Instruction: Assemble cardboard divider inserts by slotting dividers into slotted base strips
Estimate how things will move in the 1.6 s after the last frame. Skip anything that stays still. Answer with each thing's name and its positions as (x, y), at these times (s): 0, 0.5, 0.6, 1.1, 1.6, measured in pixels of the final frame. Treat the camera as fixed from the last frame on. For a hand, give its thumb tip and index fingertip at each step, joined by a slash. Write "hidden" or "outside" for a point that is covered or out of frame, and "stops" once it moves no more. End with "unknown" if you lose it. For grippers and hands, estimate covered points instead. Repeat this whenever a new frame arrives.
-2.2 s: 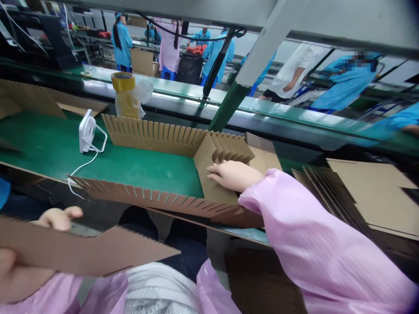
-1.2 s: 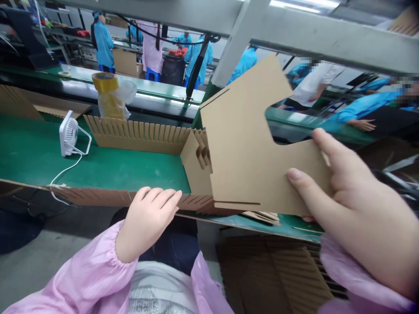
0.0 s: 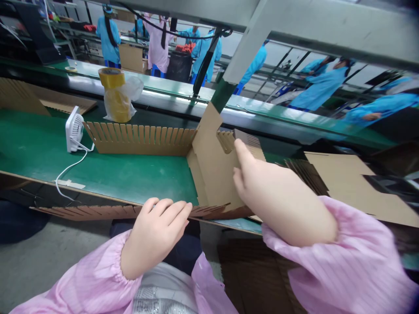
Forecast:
right hand: (237, 169)/(237, 141) (237, 177)/(233, 148) (235, 175)/(231, 148) (230, 168)/(221, 144) (238, 168)/(227, 144)

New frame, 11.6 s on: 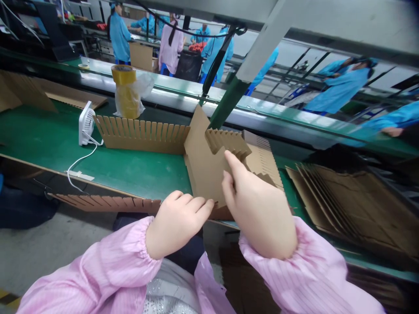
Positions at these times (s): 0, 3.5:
notched cardboard divider: (206, 166) (188, 158)
slotted cardboard base strip: (167, 208) (241, 224)
right hand: (231, 175)/(227, 153) (214, 232)/(189, 208)

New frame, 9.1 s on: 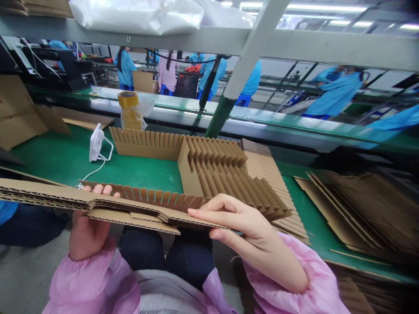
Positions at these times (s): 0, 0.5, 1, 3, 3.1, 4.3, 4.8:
stack of notched cardboard dividers: (105, 208) (87, 225) (77, 235) (65, 259) (65, 258) (80, 224) (101, 207)
notched cardboard divider: hidden (112, 179) (241, 149) (188, 172) (187, 172) (181, 172) (181, 172)
right hand: (212, 230)/(188, 212) (218, 206)/(198, 202) (321, 177)/(320, 214) (198, 179)/(195, 164) (197, 182)/(193, 168) (178, 234)/(161, 223) (179, 245)/(184, 226)

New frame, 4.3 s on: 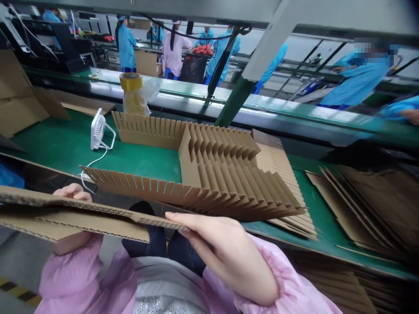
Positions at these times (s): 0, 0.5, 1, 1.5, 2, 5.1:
stack of notched cardboard dividers: (82, 216) (103, 199) (72, 228) (67, 237) (63, 245) hidden
notched cardboard divider: hidden hidden (236, 131) (212, 141) (204, 139) (183, 156)
left hand: (52, 187)/(57, 199) (38, 190)/(64, 188) (37, 192)/(45, 200) (43, 196)/(48, 203) (35, 201)/(46, 206) unknown
right hand: (187, 230)/(168, 218) (189, 243)/(194, 223) (276, 149)/(297, 107) (240, 148)/(248, 111) (227, 143)/(232, 111) (199, 155)/(198, 144)

